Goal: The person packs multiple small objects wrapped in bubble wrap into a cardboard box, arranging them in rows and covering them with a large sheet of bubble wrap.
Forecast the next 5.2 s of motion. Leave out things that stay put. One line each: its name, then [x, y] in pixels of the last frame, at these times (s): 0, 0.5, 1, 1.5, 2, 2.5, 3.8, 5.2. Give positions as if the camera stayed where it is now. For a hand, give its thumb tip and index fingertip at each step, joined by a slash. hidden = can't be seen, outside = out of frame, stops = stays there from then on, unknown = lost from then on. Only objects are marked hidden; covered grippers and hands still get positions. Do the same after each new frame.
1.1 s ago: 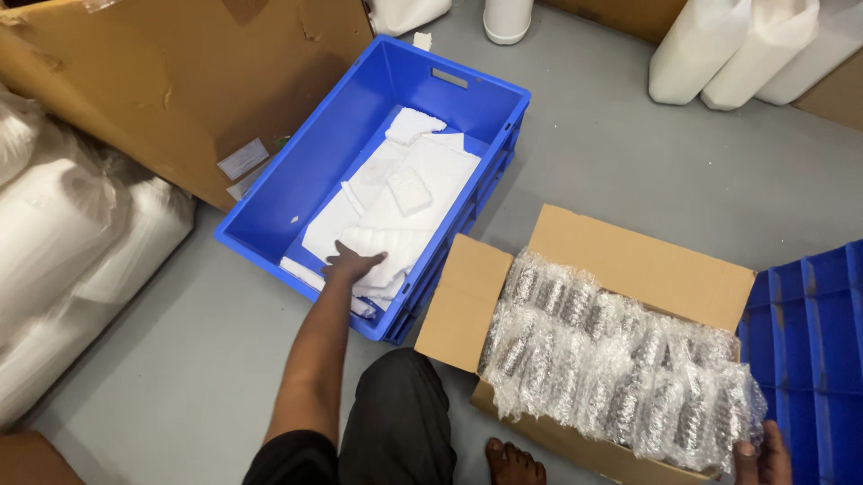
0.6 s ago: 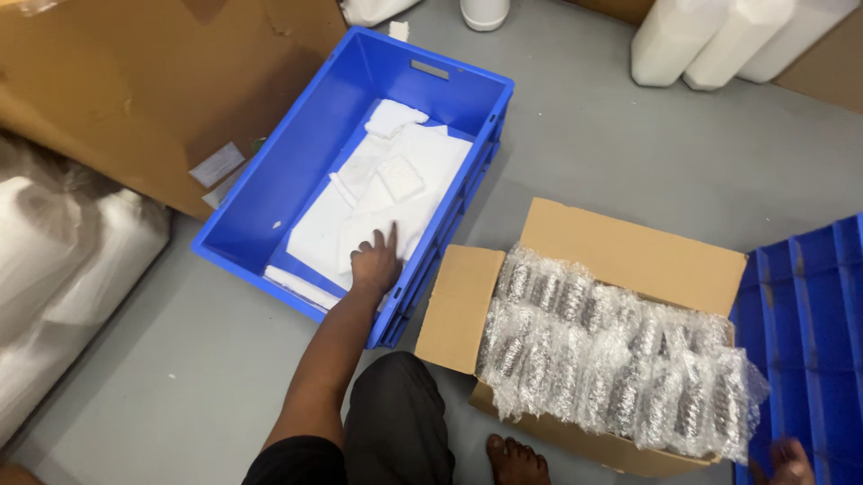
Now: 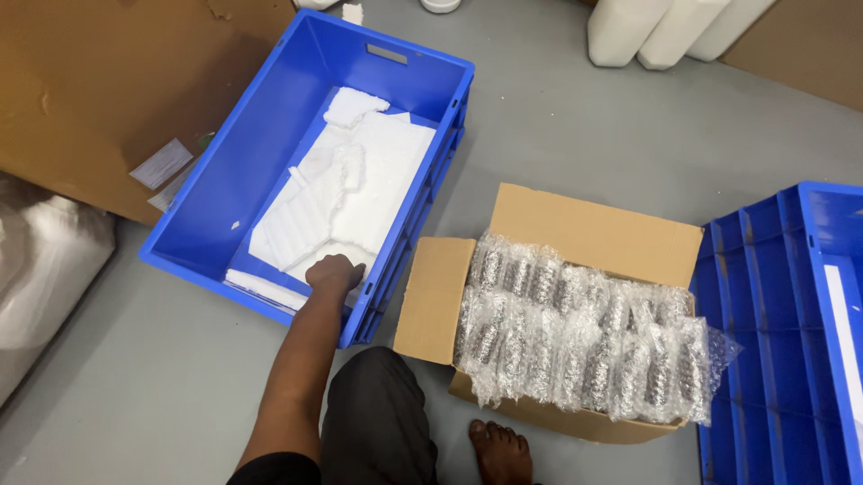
large bubble wrap sheet: hidden hidden outside outside outside outside [854, 303] [643, 379]
left hand: [365, 266]/[344, 272] [365, 269]/[344, 272] [366, 272]/[345, 276] [290, 392]/[267, 375] [447, 435]/[438, 410] [424, 431]/[410, 407] [376, 341]/[357, 306] [576, 400]/[611, 357]
right hand: [475, 430]/[474, 410] [473, 427]/[474, 411] [478, 434]/[478, 417] [473, 434]/[480, 422] [474, 432]/[474, 412] [520, 444]/[525, 424] [858, 395]/outside outside

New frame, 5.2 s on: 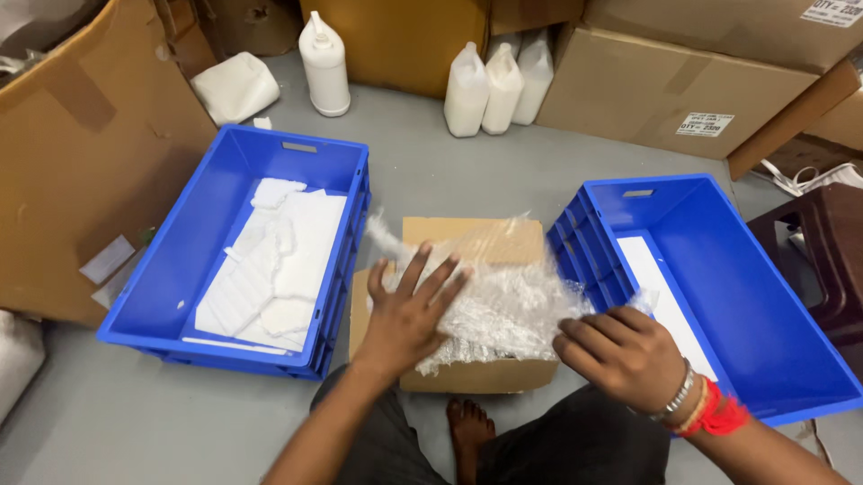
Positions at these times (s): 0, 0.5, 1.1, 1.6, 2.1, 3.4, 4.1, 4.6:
large bubble wrap sheet: [496, 294] [495, 327] [481, 316] [479, 312] [479, 310] [477, 308] [471, 312] [466, 311]
left hand: [468, 328]/[467, 276] [431, 308]/[433, 287] [463, 310]/[458, 268] [443, 306]/[458, 273] [418, 321]/[446, 284] [496, 352]/[488, 303] [553, 351]/[560, 309] [548, 354]/[561, 320]
right hand: [580, 350]/[569, 337] [587, 298]/[586, 292] [508, 314]/[506, 275] [515, 320]/[503, 295] [520, 331]/[544, 267] [634, 341]/[603, 338] [594, 310]/[575, 294] [581, 303]/[563, 284]

